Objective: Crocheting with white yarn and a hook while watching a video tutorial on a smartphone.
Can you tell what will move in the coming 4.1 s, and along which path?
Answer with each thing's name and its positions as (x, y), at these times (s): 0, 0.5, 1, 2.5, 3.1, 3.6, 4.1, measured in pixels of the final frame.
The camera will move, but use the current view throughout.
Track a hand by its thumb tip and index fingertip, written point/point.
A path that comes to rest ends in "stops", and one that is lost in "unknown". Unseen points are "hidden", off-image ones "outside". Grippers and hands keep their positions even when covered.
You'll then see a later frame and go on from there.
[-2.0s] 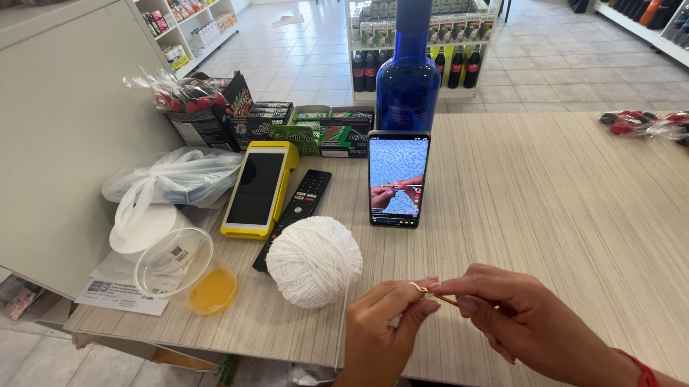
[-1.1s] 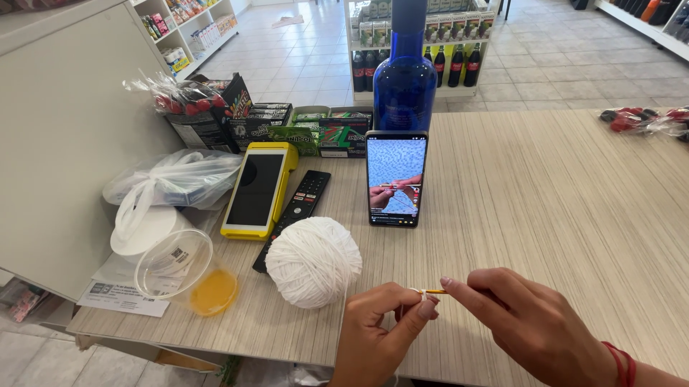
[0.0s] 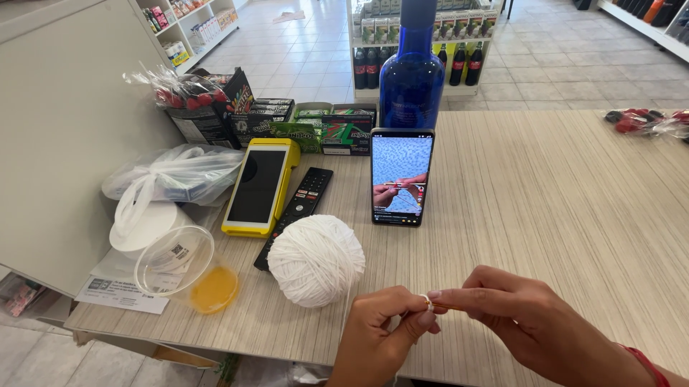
gold crochet hook: (463, 306) (461, 307) (463, 300) (464, 288) (496, 295) (501, 300) (500, 300)
white yarn strand with crocheted chain: (428, 303) (424, 295) (426, 288) (424, 291) (424, 297) (425, 306) (428, 316)
left hand: (436, 311)/(440, 318) (433, 304)/(434, 293) (438, 288)/(423, 268) (431, 298)/(434, 299) (428, 304)/(431, 311) (425, 310)/(428, 319) (428, 318)/(428, 330)
right hand: (470, 311)/(430, 296) (469, 307)/(435, 299) (465, 297)/(438, 292) (486, 284)/(454, 278) (470, 298)/(456, 285) (481, 312)/(458, 294) (485, 323)/(459, 299)

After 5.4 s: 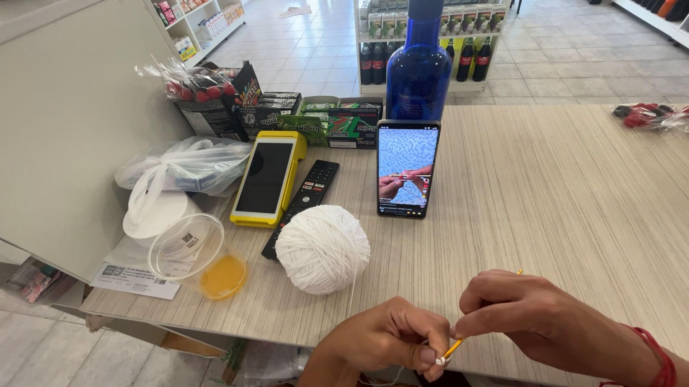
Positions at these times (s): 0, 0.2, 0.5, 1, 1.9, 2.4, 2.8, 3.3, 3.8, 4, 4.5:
gold crochet hook: (474, 327) (474, 328) (474, 325) (491, 311) (472, 326) (468, 311) (463, 306) (464, 302) (465, 289) stops
white yarn strand with crocheted chain: (439, 360) (439, 363) (438, 362) (436, 349) (439, 361) (436, 314) (430, 302) (428, 293) (431, 278) stops
left hand: (439, 362)/(436, 372) (439, 364)/(436, 374) (438, 363)/(431, 375) (434, 350)/(433, 360) (435, 361)/(431, 374) (441, 323)/(445, 326) (438, 312)/(440, 306) (433, 302)/(435, 296) (446, 291)/(430, 261) (448, 292)/(426, 258) (434, 279)/(433, 278)
right hand: (488, 305)/(457, 338) (488, 305)/(457, 342) (487, 303)/(459, 334) (486, 331)/(464, 318) (481, 309)/(457, 334) (476, 304)/(437, 310) (473, 299)/(425, 296) (470, 295)/(429, 293) (465, 284)/(438, 285) (461, 281)/(434, 280) (464, 283)/(436, 276)

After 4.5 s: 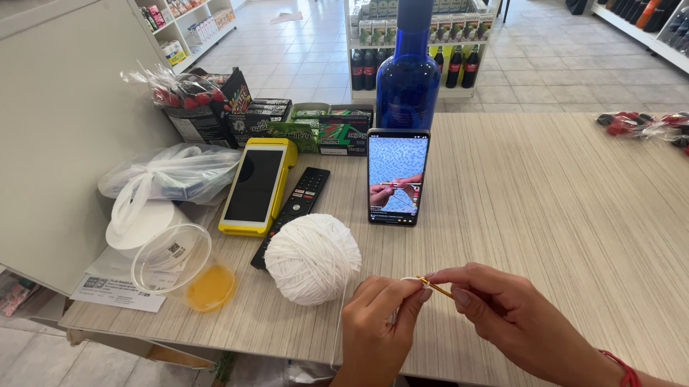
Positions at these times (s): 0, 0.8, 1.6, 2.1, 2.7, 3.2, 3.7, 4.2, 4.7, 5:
gold crochet hook: (453, 298) (460, 291) (479, 294) (455, 305) (453, 309) (463, 289) (465, 280) (468, 275) (461, 285) (454, 296)
white yarn strand with crocheted chain: (421, 283) (422, 290) (425, 319) (419, 310) (423, 309) (432, 308) (436, 300) (438, 295) (441, 293) (433, 299)
left hand: (426, 289)/(424, 288) (426, 294)/(422, 305) (424, 314)/(425, 324) (422, 304)/(429, 315) (429, 309)/(437, 311) (398, 282)/(403, 274) (426, 238)/(397, 190) (417, 244)/(394, 193) (446, 306)/(433, 292) (439, 302)/(431, 302)
right hand: (455, 293)/(427, 285) (475, 292)/(444, 282) (489, 285)/(451, 297) (450, 306)/(426, 298) (452, 310)/(420, 300) (458, 292)/(432, 281) (461, 283)/(439, 273) (466, 277)/(443, 267) (456, 288)/(432, 277) (454, 298)/(427, 291)

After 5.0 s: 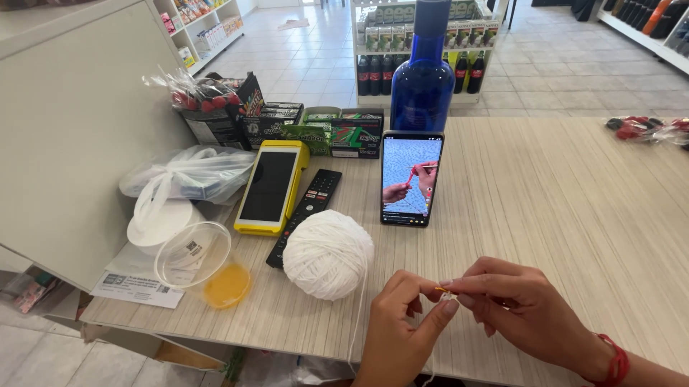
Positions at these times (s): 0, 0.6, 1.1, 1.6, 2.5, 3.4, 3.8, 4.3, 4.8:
left hand: (453, 299)/(445, 300) (443, 304)/(441, 306) stops

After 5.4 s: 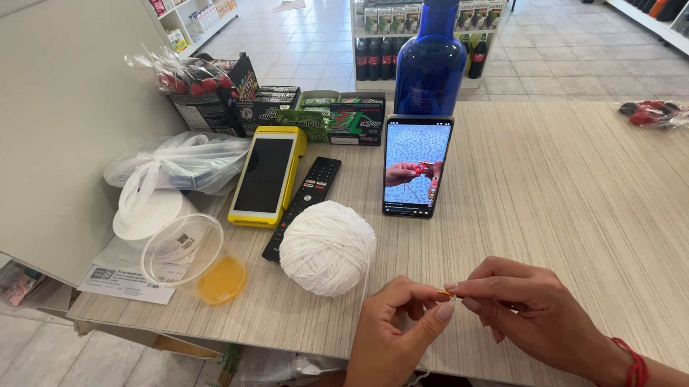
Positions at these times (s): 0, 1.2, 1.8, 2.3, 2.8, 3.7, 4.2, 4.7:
gold crochet hook: (470, 298) (487, 279) (487, 279) (487, 282) (484, 287) (484, 290) (480, 292) (482, 299)
white yarn strand with crocheted chain: (452, 302) (458, 305) (459, 301) (462, 295) (461, 299) (467, 308) (467, 300) (463, 306)
left hand: (448, 306)/(448, 300) (433, 236)/(409, 185) (429, 244)/(408, 190) (454, 298)/(446, 292) (458, 313)/(445, 329) (473, 328)/(464, 303) (468, 304)/(466, 306) (447, 303)/(457, 308)
right hand: (473, 301)/(447, 293) (486, 287)/(468, 271) (486, 285)/(466, 270) (484, 288)/(463, 271) (483, 292)/(461, 276) (486, 292)/(462, 281) (478, 298)/(456, 285) (480, 302)/(454, 285)

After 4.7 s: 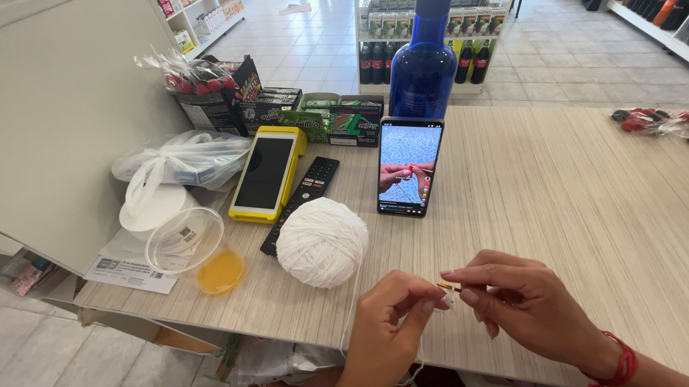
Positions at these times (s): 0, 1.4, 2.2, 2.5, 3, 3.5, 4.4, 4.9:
gold crochet hook: (467, 291) (473, 287) (470, 283) (471, 282) (469, 282) (468, 281) (448, 319) (446, 320)
white yarn strand with crocheted chain: (449, 298) (450, 303) (450, 299) (450, 298) (449, 293) (444, 302) (422, 315) (421, 316)
left hand: (433, 295)/(443, 300) (457, 324)/(427, 335) (465, 322)/(430, 309) (458, 324)/(429, 340) (421, 309)/(435, 291) (432, 318)/(437, 316) (417, 310)/(424, 308) (415, 313)/(424, 307)
right hand: (465, 294)/(441, 278) (470, 287)/(458, 290) (468, 284)/(457, 288) (469, 284)/(458, 289) (467, 283)/(454, 287) (470, 284)/(455, 286) (456, 322)/(442, 312) (453, 324)/(443, 312)

